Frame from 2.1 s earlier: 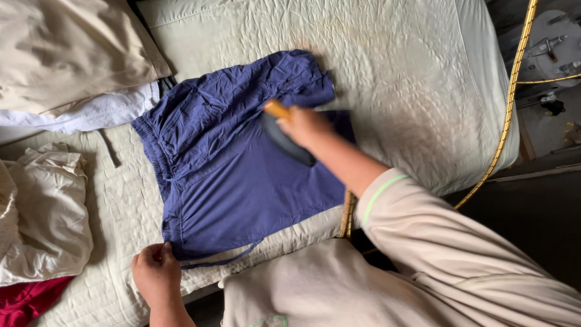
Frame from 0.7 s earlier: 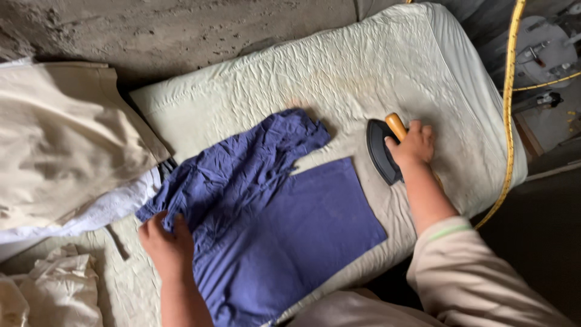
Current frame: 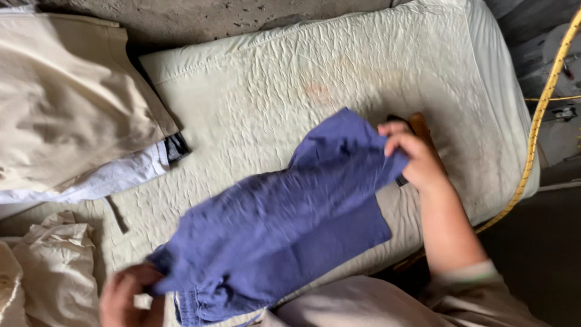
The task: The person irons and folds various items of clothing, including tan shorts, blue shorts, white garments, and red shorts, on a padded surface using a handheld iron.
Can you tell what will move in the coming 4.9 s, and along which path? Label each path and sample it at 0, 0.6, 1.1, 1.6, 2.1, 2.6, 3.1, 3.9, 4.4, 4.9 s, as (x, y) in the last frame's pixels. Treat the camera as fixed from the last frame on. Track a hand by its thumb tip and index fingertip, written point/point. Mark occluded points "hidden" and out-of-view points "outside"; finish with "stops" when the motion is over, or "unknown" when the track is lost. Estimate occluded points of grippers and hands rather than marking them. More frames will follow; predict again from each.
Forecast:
black iron with wooden handle: (410, 138) (410, 138) (410, 138) (410, 138) (410, 138) (404, 159) (229, 225) (277, 200) (347, 187) (207, 237)
blue drawstring shorts: (281, 223) (279, 231) (291, 235) (283, 232) (283, 232) (280, 236) (280, 232) (271, 236) stops
left hand: (159, 292)/(161, 281) outside/(203, 307) (295, 207)/(302, 186) (290, 216)/(283, 189) (237, 257)/(209, 234) (209, 317)/(181, 310) (186, 318)/(183, 316) (187, 310)/(181, 310) (190, 310)/(189, 311) (184, 315)/(182, 315)
right hand: (384, 161)/(391, 161) (383, 232)/(371, 232) (344, 175)/(340, 172) (329, 190)/(330, 168) (337, 216)/(340, 189) (408, 154)/(411, 142) (211, 239)/(224, 225) (266, 199)/(282, 193) (344, 172)/(353, 183) (188, 243)/(204, 232)

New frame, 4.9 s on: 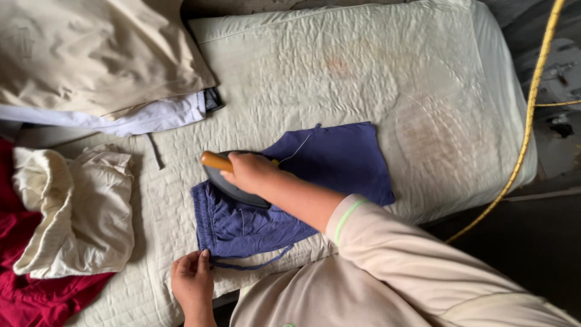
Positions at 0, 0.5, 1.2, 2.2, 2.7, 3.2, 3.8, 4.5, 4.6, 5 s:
black iron with wooden handle: (238, 177) (358, 186) (356, 188) (379, 182) (211, 196) (391, 151) (410, 127) (410, 127) (410, 127) (405, 132)
blue drawstring shorts: (292, 186) (287, 187) (291, 189) (291, 189) (291, 189) (291, 189) (305, 182) (308, 171) stops
left hand: (205, 257)/(203, 259) (205, 254)/(202, 255) (212, 306)/(228, 318) (230, 321)/outside (228, 321)/(226, 326) (260, 284)/(258, 286) (212, 194)/(215, 185) (255, 231)/(246, 207) (276, 198)/(250, 175) (275, 205)/(255, 182)
right hand: (222, 178)/(235, 173) (358, 189)/(356, 181) (350, 183)/(355, 179) (376, 173)/(382, 177) (196, 214)/(206, 203) (392, 144)/(405, 137) (359, 142)/(349, 125) (400, 180)/(388, 164) (356, 181)/(360, 156) (404, 131)/(422, 106)

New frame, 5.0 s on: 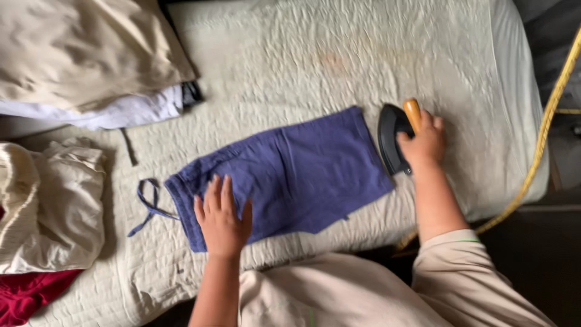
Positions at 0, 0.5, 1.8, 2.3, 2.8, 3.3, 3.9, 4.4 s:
black iron with wooden handle: (400, 137) (304, 163) (255, 209) (314, 191) (240, 142) (406, 141) (413, 137) (413, 137)
blue drawstring shorts: (281, 180) (266, 187) (269, 180) (269, 180) (269, 180) (269, 180) (286, 177) (99, 60)
left hand: (250, 208)/(229, 183) (208, 245)/(202, 244) (129, 227)/(111, 231) (180, 240)/(170, 240) (181, 263)/(164, 259) (188, 213)/(163, 207) (197, 223)/(194, 217) outside
right hand: (399, 136)/(421, 110) (291, 160)/(304, 160) (235, 228)/(241, 221) (310, 185)/(309, 174) (225, 150)/(207, 132) (413, 132)/(424, 126) (374, 177)/(376, 174) (273, 37)/outside

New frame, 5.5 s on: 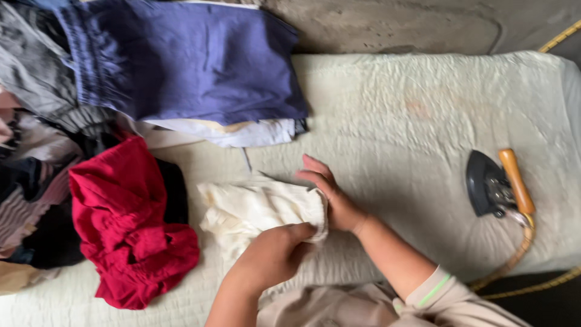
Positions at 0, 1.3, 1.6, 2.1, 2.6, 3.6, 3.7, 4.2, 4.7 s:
black iron with wooden handle: (496, 184) (496, 184) (496, 184) (496, 184) (496, 184) (496, 184) (496, 184) (496, 184) (468, 196)
cream white shorts: (261, 213) (365, 190) (399, 184) (491, 182) (389, 166) (379, 171) (375, 173) (375, 173) (369, 184)
left hand: (309, 252)/(316, 245) (321, 248)/(320, 258) (372, 244)/(374, 248) (449, 134)/(422, 127) (327, 160)/(308, 144) (372, 255)/(361, 207) (378, 254)/(358, 203) (373, 250)/(352, 206) (317, 244)/(312, 238)
right hand: (302, 212)/(300, 184) (394, 207)/(407, 195) (384, 274)/(375, 230) (524, 195)/(529, 192) (355, 255)/(349, 249) (436, 166)/(446, 157) (387, 195)/(394, 175) (423, 216)/(439, 192) (465, 188)/(468, 185)

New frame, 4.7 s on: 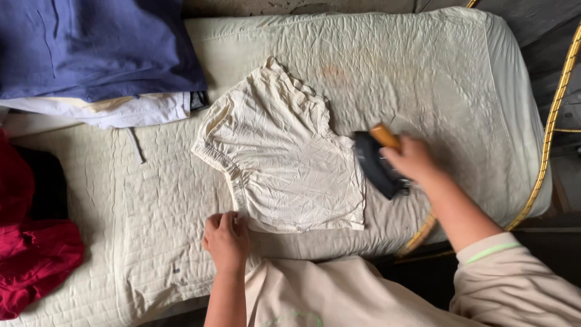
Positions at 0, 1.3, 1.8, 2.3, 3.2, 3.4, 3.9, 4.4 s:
black iron with wooden handle: (383, 163) (265, 210) (317, 219) (251, 218) (290, 75) (256, 83) (209, 117) (189, 151)
cream white shorts: (283, 159) (280, 149) (277, 155) (274, 152) (275, 158) (269, 159) (278, 147) (278, 147)
left hand: (241, 227)/(238, 221) (184, 242)/(177, 244) (243, 228)/(236, 225) (120, 272)/(108, 275) (204, 157)/(195, 160) (196, 161)/(197, 166) (183, 158)/(174, 161) (155, 206)/(151, 211)
right hand: (384, 155)/(391, 151) (268, 200)/(282, 194) (330, 224)/(340, 214) (246, 219)/(259, 215) (299, 89)/(315, 94) (273, 102)/(289, 103) (220, 151)/(238, 148) (188, 179)/(203, 173)

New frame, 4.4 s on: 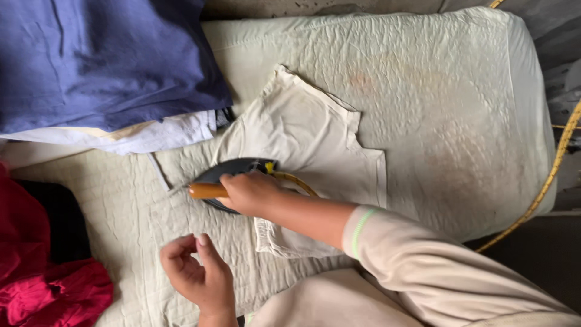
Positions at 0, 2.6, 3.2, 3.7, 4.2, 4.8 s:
black iron with wooden handle: (236, 185) (401, 195) (462, 163) stops
cream white shorts: (304, 159) (304, 159) (305, 167) (323, 211) (298, 197) (298, 192)
left hand: (199, 243)/(194, 248) (241, 278)/(239, 275) (265, 246)/(264, 240) (297, 314)/(297, 313) (238, 240)/(236, 234) (281, 246)/(239, 216)
right hand: (220, 203)/(234, 195) (399, 201)/(396, 188) (391, 225)/(390, 210) (429, 245)/(417, 244) (289, 133)/(274, 121) (389, 132)/(428, 102)

